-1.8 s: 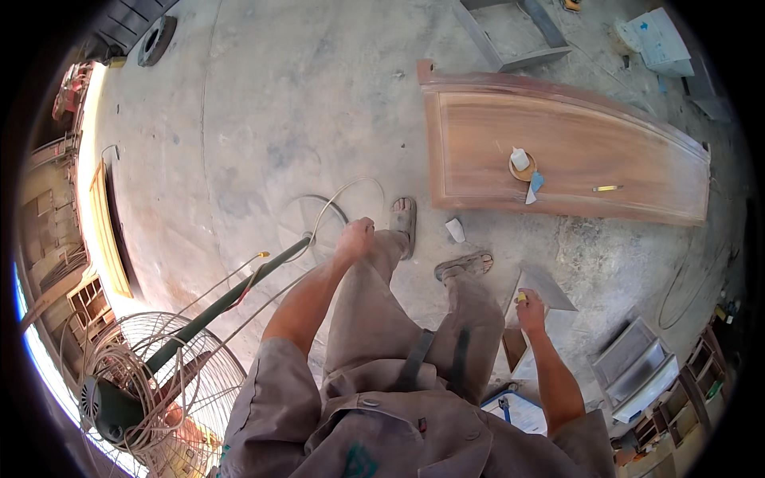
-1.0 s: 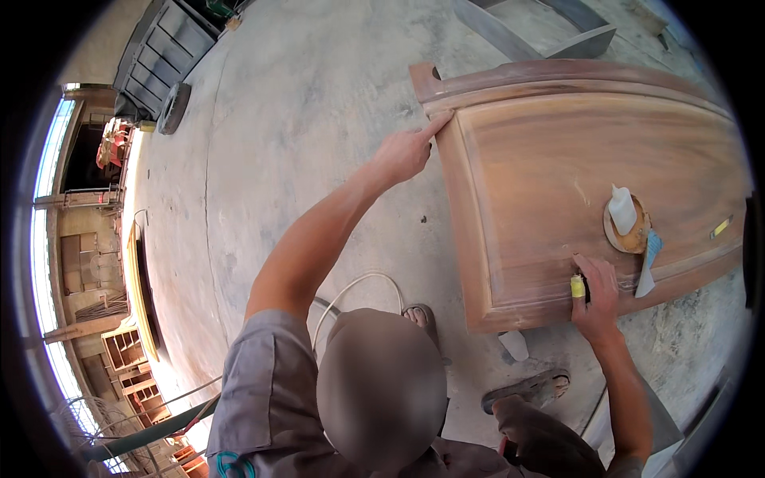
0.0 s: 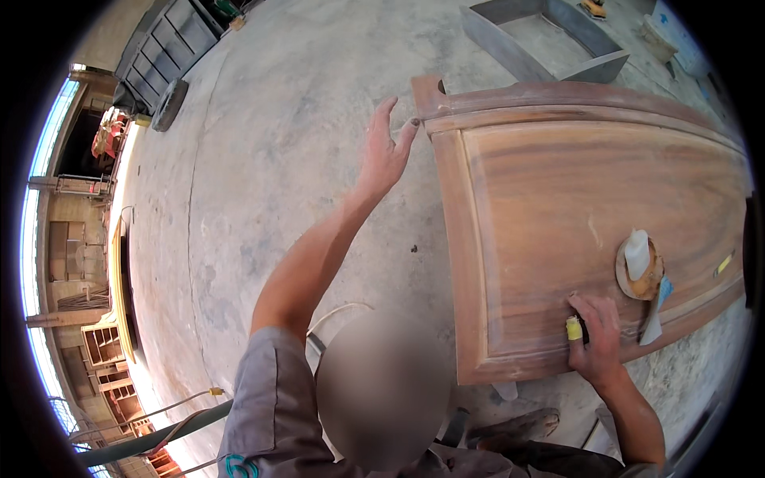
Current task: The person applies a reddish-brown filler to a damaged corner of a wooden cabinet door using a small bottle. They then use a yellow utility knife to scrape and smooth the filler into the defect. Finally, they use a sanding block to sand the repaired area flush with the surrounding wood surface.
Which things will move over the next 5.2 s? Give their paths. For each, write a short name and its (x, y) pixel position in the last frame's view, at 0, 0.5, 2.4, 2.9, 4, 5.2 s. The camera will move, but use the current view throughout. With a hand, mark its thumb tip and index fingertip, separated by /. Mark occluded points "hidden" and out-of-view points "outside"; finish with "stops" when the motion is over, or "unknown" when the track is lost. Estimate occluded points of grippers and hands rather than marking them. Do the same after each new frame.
small white glue bottle: (637, 255) (637, 255) (637, 255) (637, 255) (637, 255) (677, 246)
left hand: (422, 129)/(407, 100) (406, 128)/(380, 101) (431, 265)/(434, 262) (473, 176)/(474, 180) (466, 189)/(461, 194) (469, 185)/(477, 189)
right hand: (573, 326)/(573, 299) (569, 326)/(571, 300) (493, 395)/(477, 368) (494, 391)/(479, 358) (572, 383)/(595, 342) (667, 260)/(676, 230)

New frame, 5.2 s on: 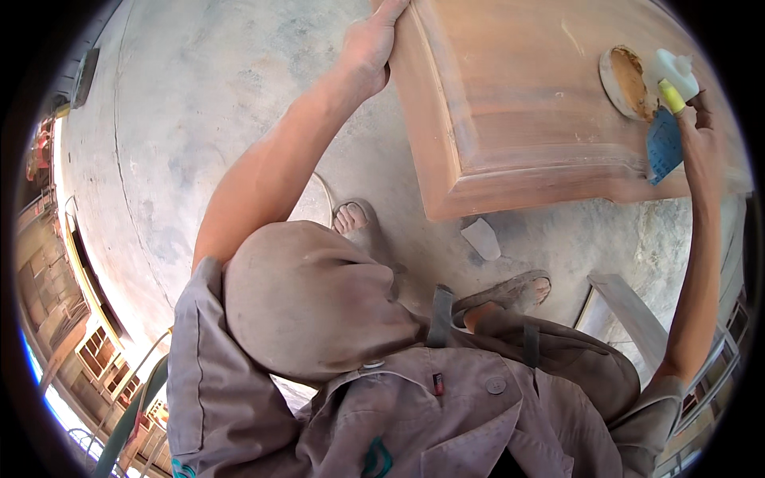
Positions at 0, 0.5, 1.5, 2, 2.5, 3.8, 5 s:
small white glue bottle: (678, 75) (507, 256) (484, 248) (482, 251) (481, 251) (478, 226) (466, 223)
blue-backed sandpaper piece: (665, 146) (567, 227) hidden hidden hidden hidden hidden
left hand: outside/(420, 7) outside (424, 2)/outside (422, 2)/outside (423, 2)/outside (424, 3)/outside (426, 5)/outside
right hand: (666, 93)/(670, 71) (513, 277)/(507, 242) (490, 261)/(486, 240) (488, 263)/(481, 246) (487, 257)/(480, 245) (506, 242)/(486, 215) (495, 241)/(479, 210)

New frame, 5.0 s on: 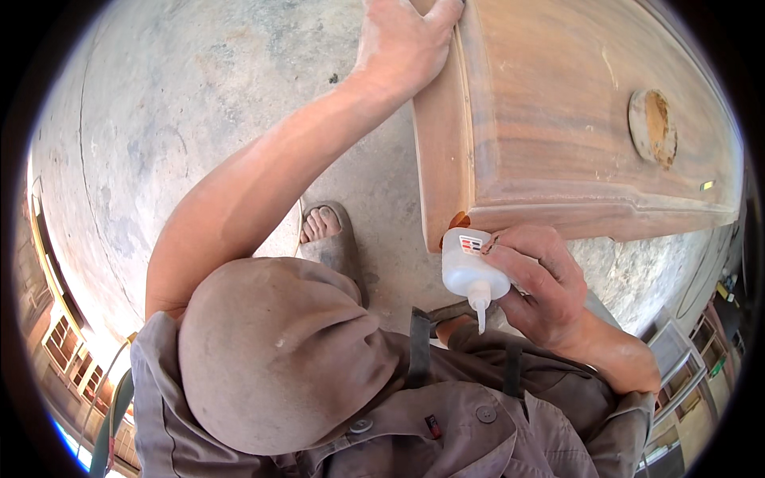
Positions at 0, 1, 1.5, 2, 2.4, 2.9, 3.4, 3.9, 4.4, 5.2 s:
small white glue bottle: (473, 266) (667, 135) stops
blue-backed sandpaper piece: hidden (479, 260) (479, 260) (469, 231) (495, 295) (556, 226) (538, 239) (407, 334) (456, 287) (469, 282)
left hand: outside outside outside outside outside outside (426, 19)/(418, 21) (427, 11)/(433, 18) (429, 10)/(436, 19) (438, 8)/(446, 15)
right hand: (492, 276)/(487, 249) (670, 157)/(681, 143) (572, 272)/(568, 257) (459, 266)/(442, 244) (503, 297)/(497, 269) (569, 250)/(565, 213) (543, 257)/(535, 212) (427, 324)/(400, 303) (465, 287)/(454, 272) (498, 275)/(502, 270)

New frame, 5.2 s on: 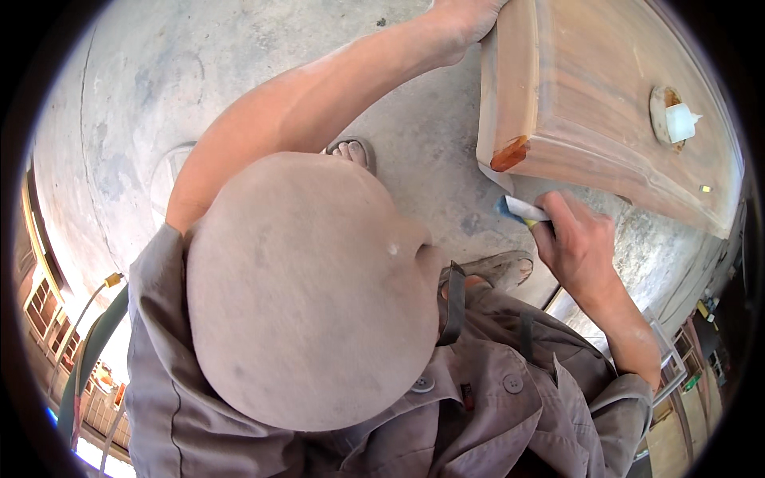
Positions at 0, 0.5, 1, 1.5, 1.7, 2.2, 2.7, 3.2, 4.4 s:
blue-backed sandpaper piece: (519, 210) (554, 145) (506, 253) (596, 183) (537, 43) outside outside hidden hidden
yellow utility knife: (705, 189) (705, 189) (705, 189) (705, 189) (705, 189) (709, 192) (719, 212) (612, 192) (540, 185)
left hand: outside outside outside (588, 147)/(573, 139) outside/(543, 3) outside outside outside outside/(505, 7)
right hand: (537, 216)/(544, 207) (537, 154)/(557, 148) (519, 262)/(518, 246) (604, 170)/(599, 164) (687, 174)/(682, 171) (694, 194)/(690, 198) (717, 217)/(713, 202) (618, 203)/(626, 151) (554, 215)/(527, 169)

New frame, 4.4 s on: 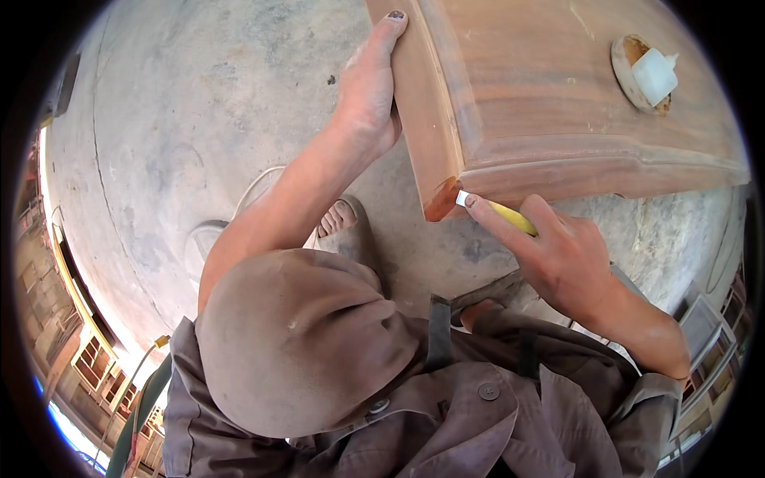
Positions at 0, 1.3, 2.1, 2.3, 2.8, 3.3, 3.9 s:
yellow utility knife: (502, 213) (504, 218) (506, 210) (494, 201) (495, 202) (507, 225) (480, 214)
right hand: (529, 239)/(476, 205) (524, 238)/(475, 201) (526, 240)/(478, 199) (519, 236)/(472, 190) (518, 236)/(470, 188) (525, 245)/(471, 210) (513, 243)/(459, 209)

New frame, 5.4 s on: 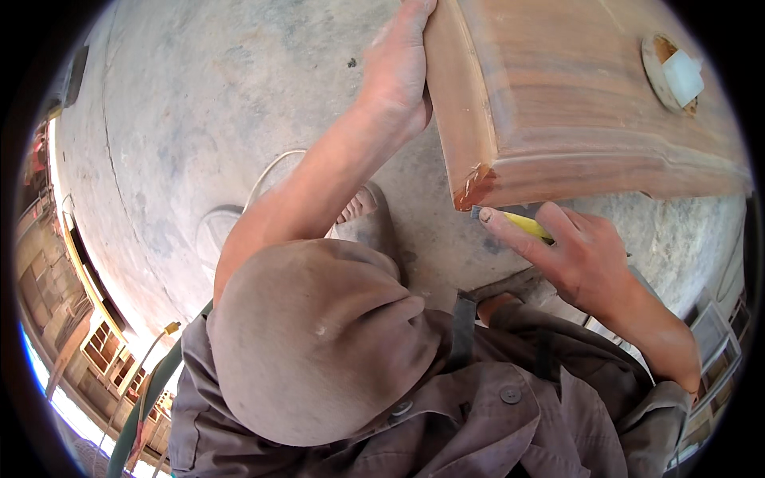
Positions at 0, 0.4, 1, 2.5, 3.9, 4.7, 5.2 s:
yellow utility knife: (518, 222) (499, 214) (503, 209) (529, 211) (519, 213) (509, 222) (501, 216)
right hand: (537, 246)/(486, 213) (532, 244)/(478, 205) (534, 242)/(480, 200) (549, 241)/(502, 194) (545, 243)/(495, 202) (535, 245)/(488, 214) (529, 246)/(478, 205)

